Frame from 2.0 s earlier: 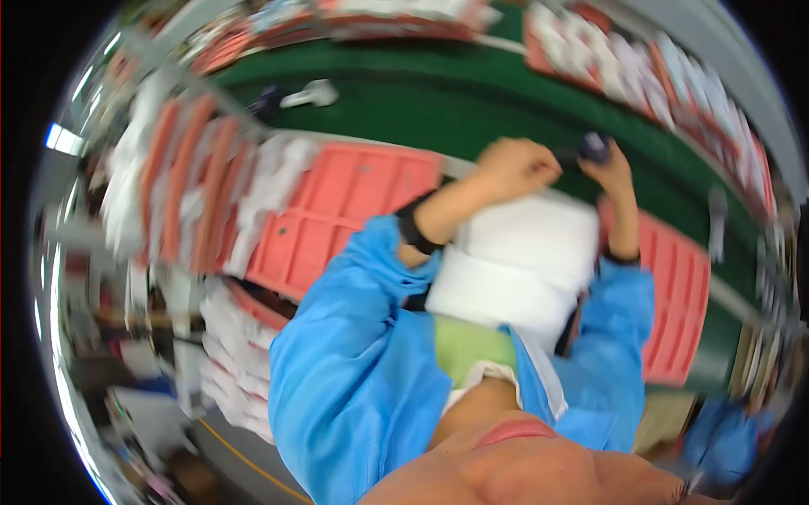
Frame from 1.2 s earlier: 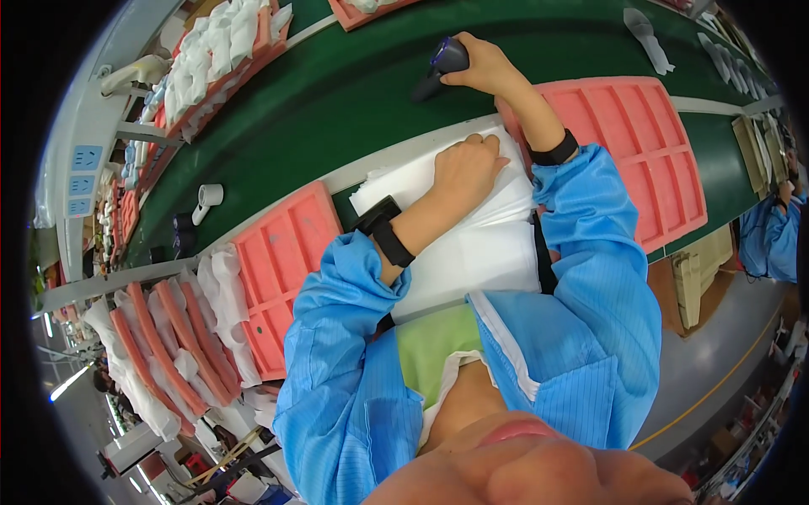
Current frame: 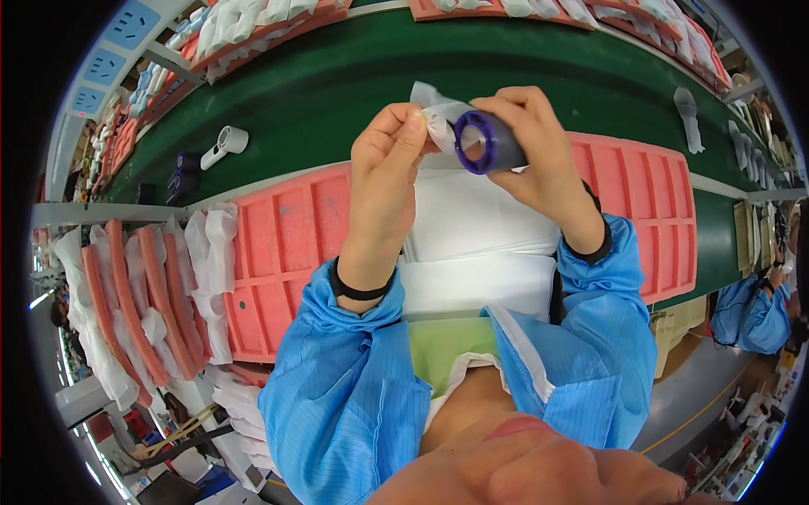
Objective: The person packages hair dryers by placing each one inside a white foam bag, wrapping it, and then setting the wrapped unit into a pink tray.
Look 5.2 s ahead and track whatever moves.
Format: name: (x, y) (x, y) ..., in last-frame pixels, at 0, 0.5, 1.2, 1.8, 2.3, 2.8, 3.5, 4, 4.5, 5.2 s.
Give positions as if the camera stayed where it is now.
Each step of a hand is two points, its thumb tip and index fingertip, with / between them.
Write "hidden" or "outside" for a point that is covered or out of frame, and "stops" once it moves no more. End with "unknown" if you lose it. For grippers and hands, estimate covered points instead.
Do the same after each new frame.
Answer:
dark grey and purple hair dryer: (487, 140) (496, 109) (452, 95) (443, 98) (559, 51) (594, 76) stops
white hair dryer: (227, 144) (227, 144) (227, 144) (227, 144) (245, 138) (368, 108) (518, 98) (617, 102) (570, 128) (471, 124)
white foam bag: (437, 114) (489, 108) (453, 85) (444, 101) (561, 53) (595, 80) stops
white foam bag: hidden hidden hidden hidden hidden hidden (472, 192) (499, 193) (473, 187) (396, 95)
left hand: (431, 114)/(440, 117) (505, 174)/(509, 142) (452, 133)/(409, 96) (430, 108)/(412, 106) (279, 103)/(249, 99) (380, 117)/(362, 88) (542, 198)/(527, 183) (510, 170)/(498, 167) (480, 157)/(478, 147) (439, 123)/(436, 124)
right hand: (490, 163)/(479, 104) (489, 129)/(504, 69) (485, 140)/(492, 105) (485, 157)/(470, 125) (552, 82)/(571, 69) (481, 105)/(490, 56) (508, 113)/(517, 82) (616, 118)/(619, 77) (596, 163)/(584, 102) (494, 151)/(497, 102)

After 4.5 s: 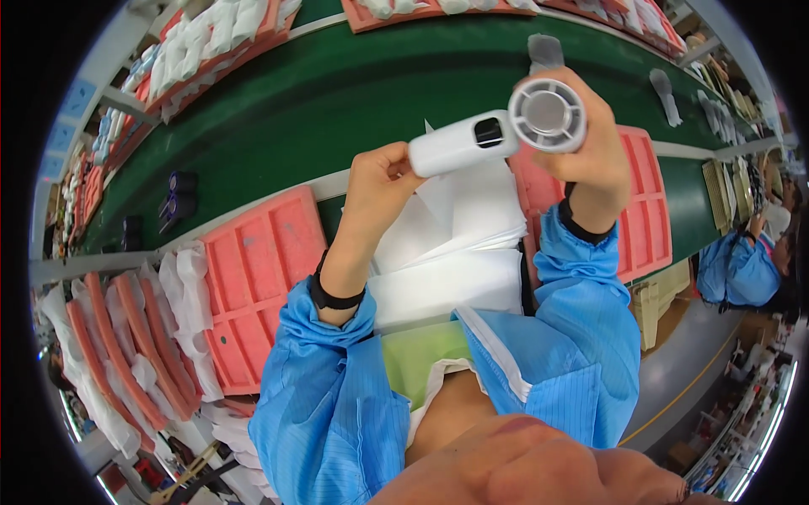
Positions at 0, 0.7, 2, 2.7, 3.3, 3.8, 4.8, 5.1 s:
white hair dryer: (512, 126) (402, 139) (395, 139) (421, 100) (249, 318) (218, 352) hidden hidden
dark grey and purple hair dryer: hidden (190, 208) (190, 208) (190, 208) (190, 208) (190, 208) (339, 141) (477, 75)
white foam bag: (430, 196) (339, 114) (408, 130) (446, 87) (315, 225) (218, 352) hidden hidden
left hand: (433, 164)/(430, 154) (385, 137)/(382, 138) (410, 196)/(378, 128) (426, 137)/(400, 136) (328, 230)/(282, 184) (232, 334)/(202, 327) (364, 147)/(315, 107) (462, 158)/(431, 117)
right hand: (549, 156)/(531, 93) (443, 158)/(438, 108) (428, 180)/(409, 127) (442, 127)/(438, 104) (415, 211)/(389, 187) (435, 160)/(418, 146) (413, 149)/(404, 99) (474, 106)/(488, 52)

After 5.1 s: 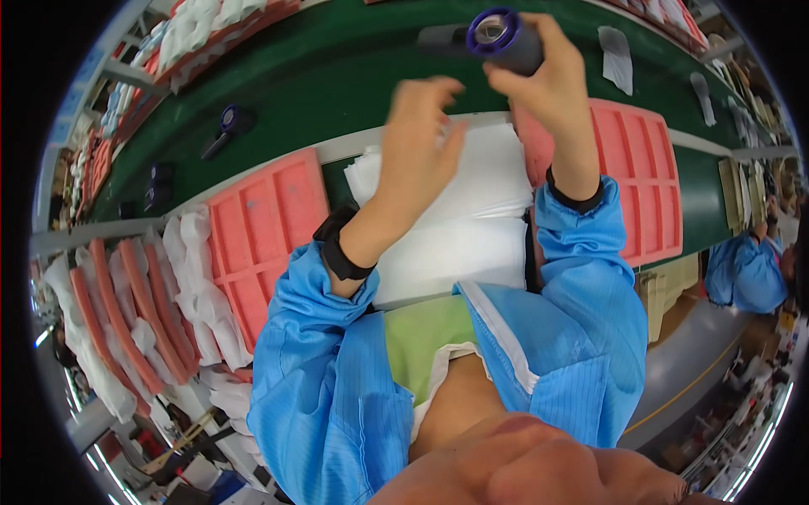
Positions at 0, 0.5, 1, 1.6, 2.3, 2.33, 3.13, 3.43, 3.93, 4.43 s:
dark grey and purple hair dryer: (493, 39) (587, 71) (442, 97) (422, 77) (394, 81) (399, 79) (545, 35) stops
dark grey and purple hair dryer: (229, 126) (229, 126) (229, 126) (229, 126) (229, 126) (229, 126) (333, 80) (459, 62) (573, 61) (487, 89)
white foam bag: hidden (482, 173) (393, 85) (423, 73) (397, 77) (402, 75) (545, 37) stops
white foam bag: hidden hidden hidden hidden hidden hidden hidden hidden (476, 172) (428, 127)
left hand: (474, 124)/(444, 80) (498, 159)/(483, 146) (391, 99)/(398, 96) (438, 136)/(434, 97) (393, 109)/(363, 86) (395, 109)/(369, 90) (349, 94)/(321, 71) (474, 106)/(440, 59) (493, 160)/(477, 153) (417, 106)/(421, 108)
right hand: (490, 72)/(506, 19) (595, 98)/(603, 42) (459, 120)/(439, 60) (433, 100)/(430, 35) (436, 114)/(433, 74) (435, 114)/(433, 75) (435, 81)/(440, 35) (459, 86)/(464, 39) (575, 83)/(588, 38) (506, 121)/(494, 58)

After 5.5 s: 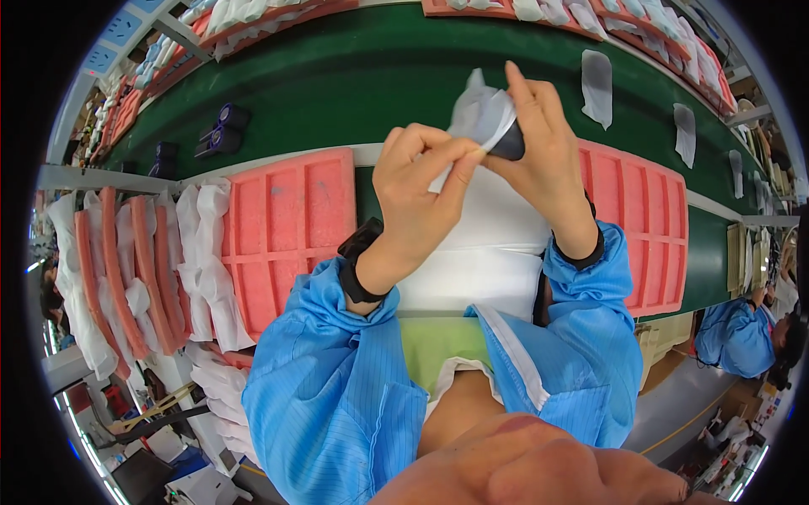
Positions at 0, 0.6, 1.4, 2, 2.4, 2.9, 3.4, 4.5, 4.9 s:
dark grey and purple hair dryer: (493, 126) (450, 139) (441, 117) (436, 113) (424, 114) (427, 144) (522, 59) (560, 79) (560, 79)
dark grey and purple hair dryer: (220, 141) (220, 141) (220, 141) (220, 141) (220, 141) (220, 141) (250, 131) (622, 135) (528, 139)
white foam bag: (480, 114) (448, 122) (426, 116) (421, 114) (415, 118) (418, 151) (523, 61) (561, 82) (561, 82)
white foam bag: hidden hidden hidden hidden hidden hidden hidden (495, 202) (471, 125)
left hand: (472, 156)/(474, 147) (470, 157)/(462, 106) (470, 156)/(428, 134) (431, 113)/(412, 109) (417, 116)/(402, 116) (390, 104)/(379, 104) (289, 120)/(258, 113) (515, 192)/(502, 184) (463, 134)/(467, 132)
right hand: (477, 150)/(498, 72) (459, 165)/(476, 89) (478, 143)/(479, 115) (474, 144)/(477, 122) (460, 150)/(468, 129) (482, 153)/(478, 130) (530, 90)/(536, 66) (616, 149)/(627, 107) (535, 167)/(535, 101)

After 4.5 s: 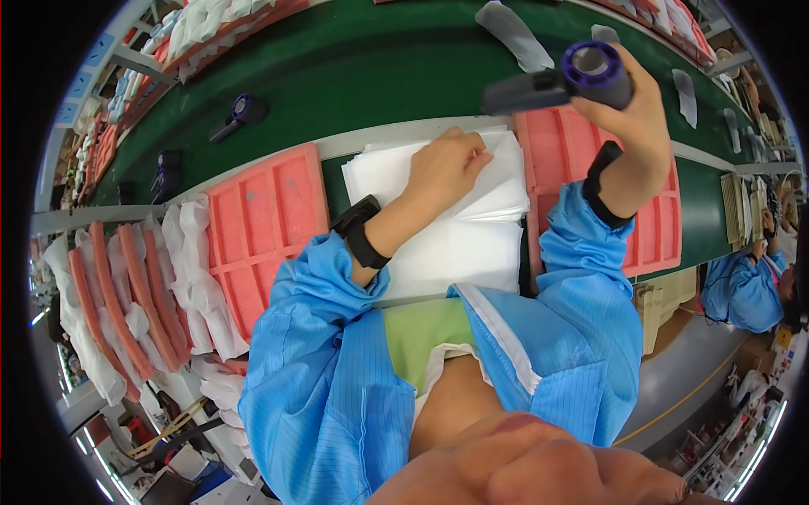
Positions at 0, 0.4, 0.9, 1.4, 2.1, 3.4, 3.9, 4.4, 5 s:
dark grey and purple hair dryer: (575, 80) (452, 99) (399, 94) (338, 121) (375, 89) (469, 43) stops
dark grey and purple hair dryer: (240, 115) (240, 115) (240, 115) (240, 115) (240, 115) (294, 74) (304, 64) (363, 95) (469, 38)
white foam bag: (468, 174) (420, 100) (417, 82) (385, 95) (379, 88) (474, 45) stops
left hand: (486, 162)/(472, 155) (413, 109)/(419, 107) (443, 143)/(444, 121) (408, 139)/(379, 85) (342, 87)/(328, 87) (310, 72)/(285, 63) (316, 63)/(300, 52) (401, 106)/(355, 52) (468, 170)/(453, 160)
right hand: (582, 100)/(588, 56) (493, 131)/(479, 62) (435, 103)/(432, 42) (419, 145)/(401, 82) (428, 128)/(425, 97) (551, 106)/(559, 116) (529, 96)/(538, 94) (387, 102)/(369, 52) (480, 54)/(500, 12)

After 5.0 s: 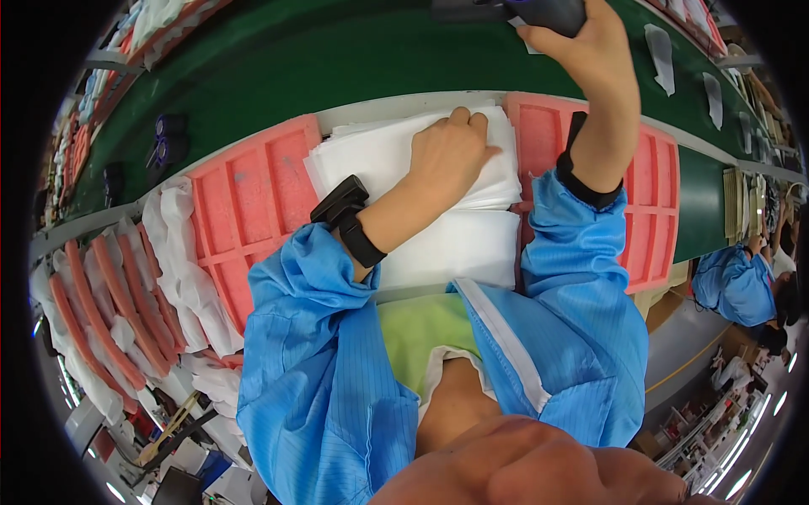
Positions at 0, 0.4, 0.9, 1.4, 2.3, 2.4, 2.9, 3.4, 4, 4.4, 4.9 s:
dark grey and purple hair dryer: (531, 11) (592, 67) (527, 18) (480, 64) (395, 48) (391, 57) (372, 94) (406, 39) (376, 24) (381, 35) outside
dark grey and purple hair dryer: (164, 150) (164, 150) (164, 150) (164, 150) (164, 150) (164, 150) (164, 150) (164, 150) (164, 150) (164, 150) (220, 121)
white foam bag: (423, 158) (437, 167) (393, 102) (386, 93) (376, 29) (377, 36) (365, 82) (422, 33) (410, 13) (409, 31) outside
left hand: (488, 149)/(473, 137) (466, 116)/(459, 112) (353, 49)/(361, 50) (342, 56)/(349, 55) (365, 71)/(348, 50) (376, 75)/(361, 53) (363, 72)/(342, 51) (429, 96)/(412, 32) (362, 64)/(316, 43) (303, 37)/(283, 39) (259, 95)/(229, 94)
right hand: (532, 29)/outside (617, 100)/(611, 37) (555, 73)/outside (515, 96)/(502, 16) (403, 87)/outside (401, 92)/outside (398, 121)/(361, 34) (399, 84)/outside (418, 72)/(417, 20) (437, 83)/(435, 50) (463, 37)/outside

